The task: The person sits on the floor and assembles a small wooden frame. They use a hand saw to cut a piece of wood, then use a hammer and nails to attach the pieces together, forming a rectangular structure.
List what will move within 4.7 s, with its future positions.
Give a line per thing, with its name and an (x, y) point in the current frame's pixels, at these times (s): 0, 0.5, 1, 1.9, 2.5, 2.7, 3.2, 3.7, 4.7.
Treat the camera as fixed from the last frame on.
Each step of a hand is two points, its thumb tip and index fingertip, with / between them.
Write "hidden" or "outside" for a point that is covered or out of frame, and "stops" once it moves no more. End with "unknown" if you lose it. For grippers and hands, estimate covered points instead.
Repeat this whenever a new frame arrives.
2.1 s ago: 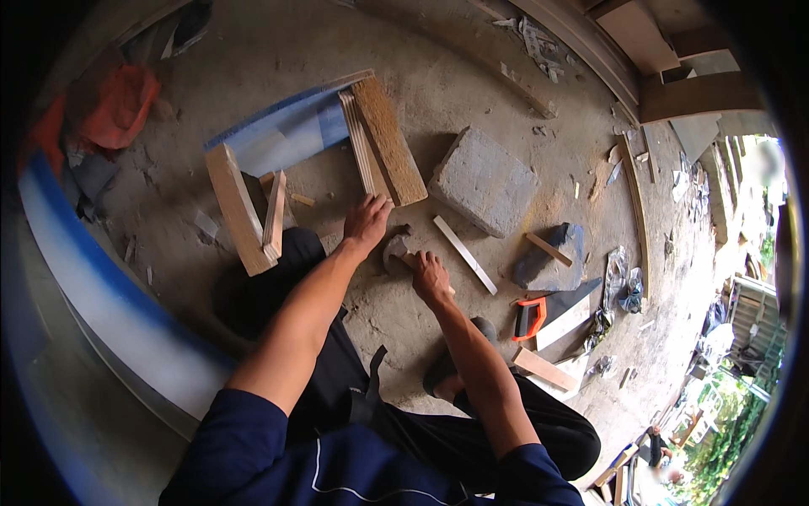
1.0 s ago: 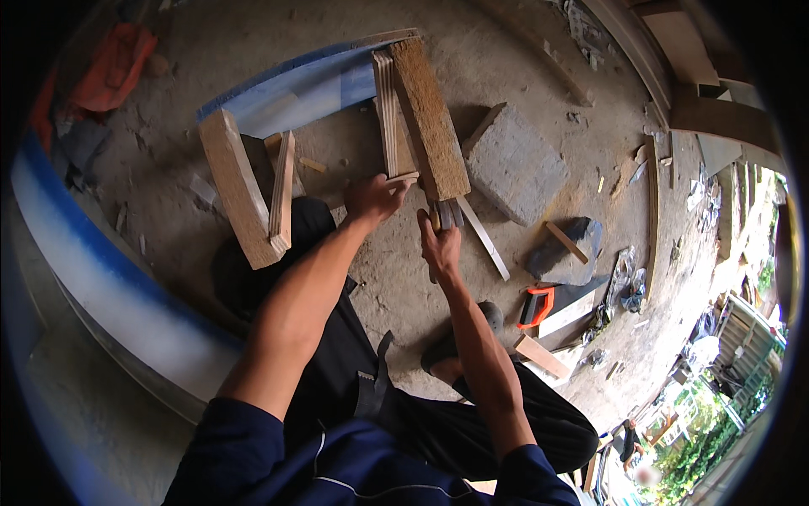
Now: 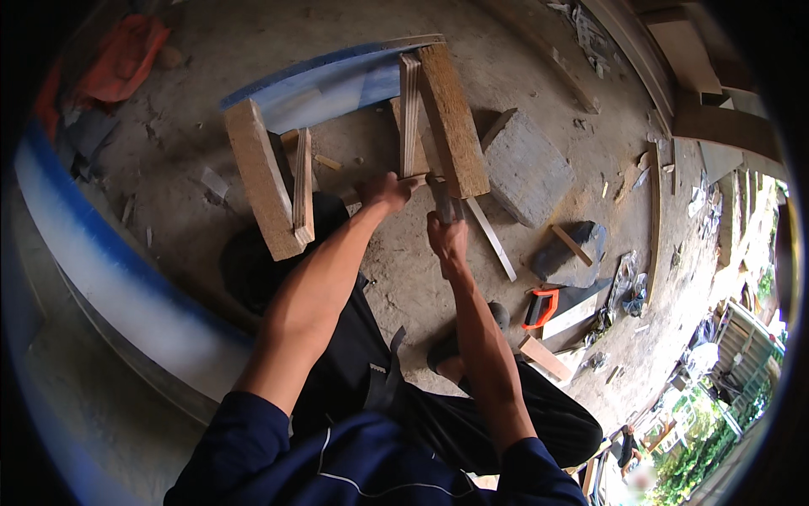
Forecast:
wooden stool frame with blue and white top: (354, 133) (350, 136) (354, 137) (357, 135) (345, 118) (344, 115) (355, 118) (356, 110) (346, 107)
claw hammer with wooden handle: (446, 209) (449, 219) (469, 228) (455, 204) (447, 204) (451, 203) (450, 199) (446, 188) (449, 190)
left hand: (419, 182)/(397, 188) (415, 181)/(392, 194) (419, 184)/(396, 189) (422, 183)/(401, 191) (418, 179)/(389, 192) (411, 178)/(379, 178) (414, 173)/(379, 189) (411, 170)/(377, 184) (408, 174)/(374, 182)
right hand: (434, 212)/(440, 212) (432, 218)/(437, 219) (447, 219)/(450, 219) (444, 216)/(449, 221) (436, 211)/(440, 227) (440, 210)/(446, 224) (443, 201)/(446, 208) stops

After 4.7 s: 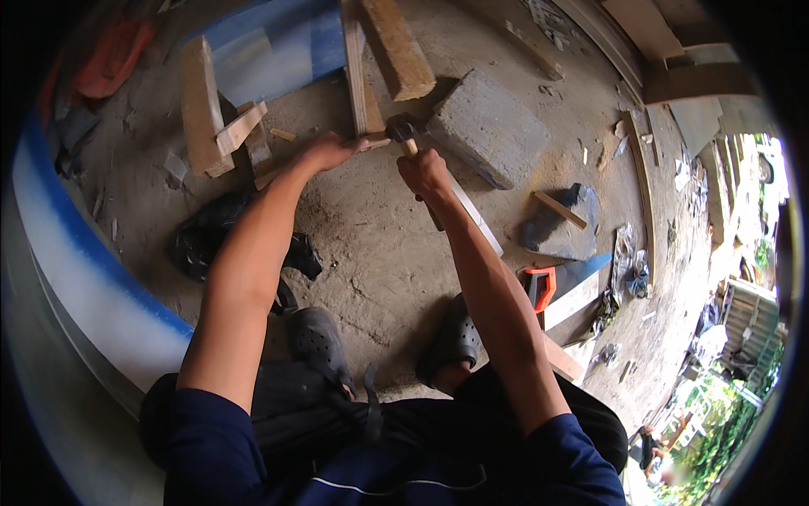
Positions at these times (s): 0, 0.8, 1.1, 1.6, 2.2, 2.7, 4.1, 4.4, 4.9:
wooden stool frame with blue and white top: (303, 82) (287, 75) (291, 73) (285, 73) (292, 79) (293, 82) (313, 82) (319, 79) (320, 80)
claw hammer with wooden handle: (411, 148) (420, 215) (416, 218) (436, 222) (418, 228) stops
black plastic bag: (217, 237) (217, 237) (217, 237) (217, 237) (217, 237) (217, 237) (217, 237) (217, 237) (235, 249)
left hand: (368, 145)/(335, 162) (371, 145)/(357, 133) (365, 145)/(355, 134) (284, 185)/(276, 151) (263, 189)/(261, 172) (258, 190)/(261, 174) (295, 195)/(291, 195) (300, 193)/(295, 193) (222, 217)/(224, 231)
right hand: (404, 160)/(412, 177) (406, 223)/(414, 218) (405, 225)/(407, 221) (412, 201)/(417, 192) (384, 141)/(386, 121) (381, 141)/(383, 133) (400, 155)/(402, 137) (374, 166)/(372, 158) (281, 218)/(278, 212)

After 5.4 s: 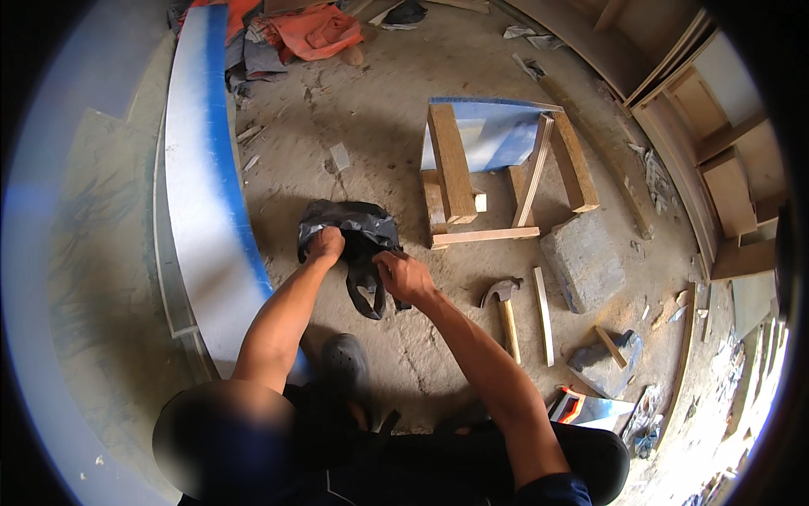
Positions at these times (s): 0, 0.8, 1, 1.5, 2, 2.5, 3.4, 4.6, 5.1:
left hand: (336, 237)/(335, 240) (338, 233)/(338, 232) (333, 229)/(334, 229) (338, 228)/(335, 232) (336, 230)/(332, 233) (339, 230)/(337, 230) (447, 262)/(441, 263) (433, 231)/(428, 230) (435, 236)/(430, 232)
right hand: (382, 265)/(379, 258) (400, 269)/(397, 264) (402, 267)/(400, 264) (418, 267)/(415, 266) (415, 267)/(412, 264) (419, 266)/(415, 264) (451, 274)/(451, 269) (451, 240)/(441, 229) (449, 245)/(443, 234)

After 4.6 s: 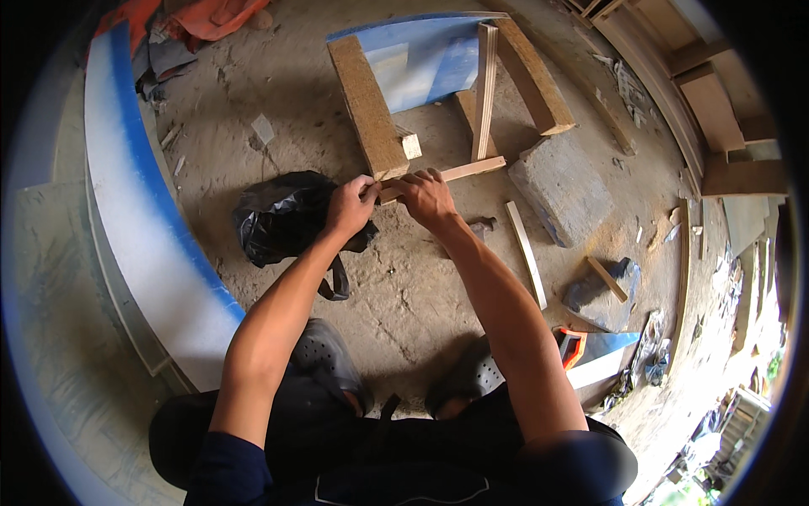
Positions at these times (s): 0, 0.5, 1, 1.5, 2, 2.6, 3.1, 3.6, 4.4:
left hand: (379, 185)/(374, 184) (383, 189)/(377, 187) (380, 192)/(377, 187) (379, 191)/(381, 183) (384, 192)/(389, 183) (384, 202)/(378, 189) (383, 200)/(380, 190) (384, 202)/(380, 195) (392, 194)/(388, 188)

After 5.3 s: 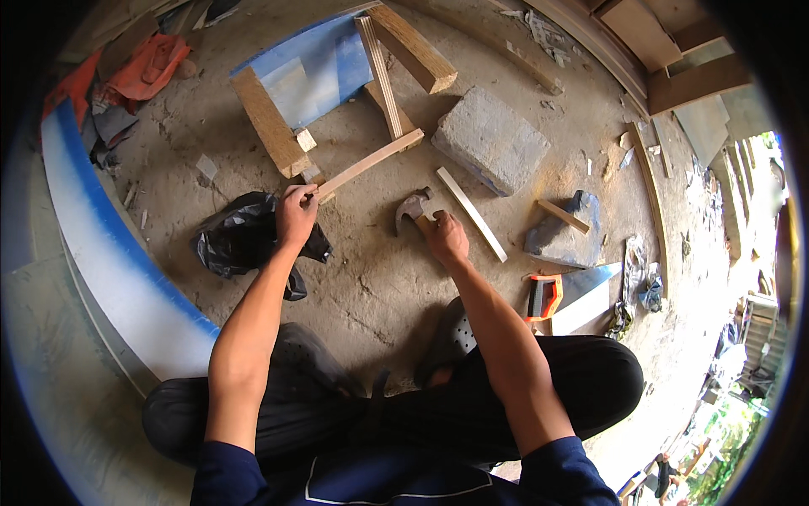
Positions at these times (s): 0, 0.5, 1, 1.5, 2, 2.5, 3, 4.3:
wooden stool frame with blue and white top: (341, 99) (333, 98) (345, 97) (352, 90) stops
claw hammer with wooden handle: (423, 224) (420, 221) (404, 214) (345, 198) (342, 197) (339, 200) (372, 200) (344, 201)
right hand: (431, 224)/(436, 217) (417, 228)/(424, 217) (400, 217)/(410, 211) (336, 201)/(333, 183) (334, 202)/(330, 182) (332, 204)/(327, 186) (356, 205)/(369, 210) (340, 203)/(330, 185)

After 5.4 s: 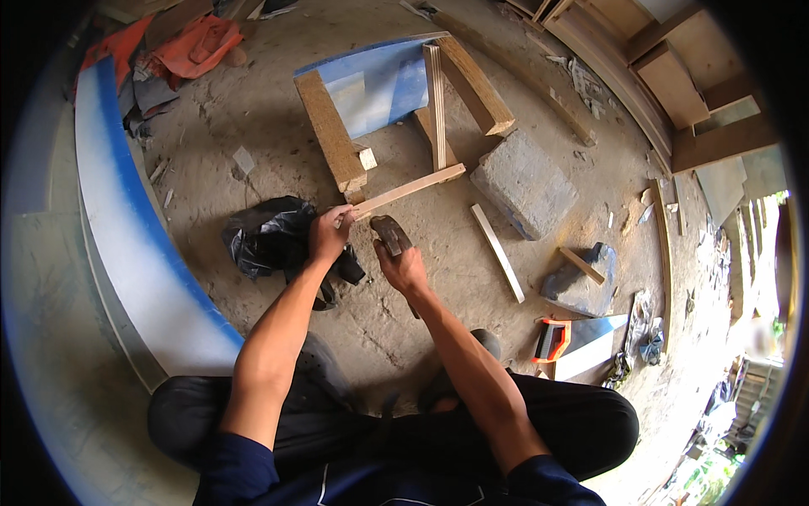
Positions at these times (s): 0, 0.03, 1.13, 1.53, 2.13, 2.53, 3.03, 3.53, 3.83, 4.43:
wooden stool frame with blue and white top: (397, 120) (397, 121) (410, 115) (411, 112) (412, 112) (408, 112) (409, 112) (410, 114) (411, 115) (399, 119)
claw hammer with wooden handle: (394, 245) (393, 246) (392, 248) (381, 238) (395, 243) (407, 237) (405, 223) (411, 237) (407, 230) (411, 238)
right hand: (378, 244)/(383, 230) (377, 245)/(383, 232) (374, 239)/(376, 223) (368, 231)/(365, 214) (376, 235)/(384, 224) (402, 237)/(401, 230) (400, 222)/(397, 215) (403, 236)/(403, 227) (397, 229)/(396, 222) (405, 244)/(411, 233)

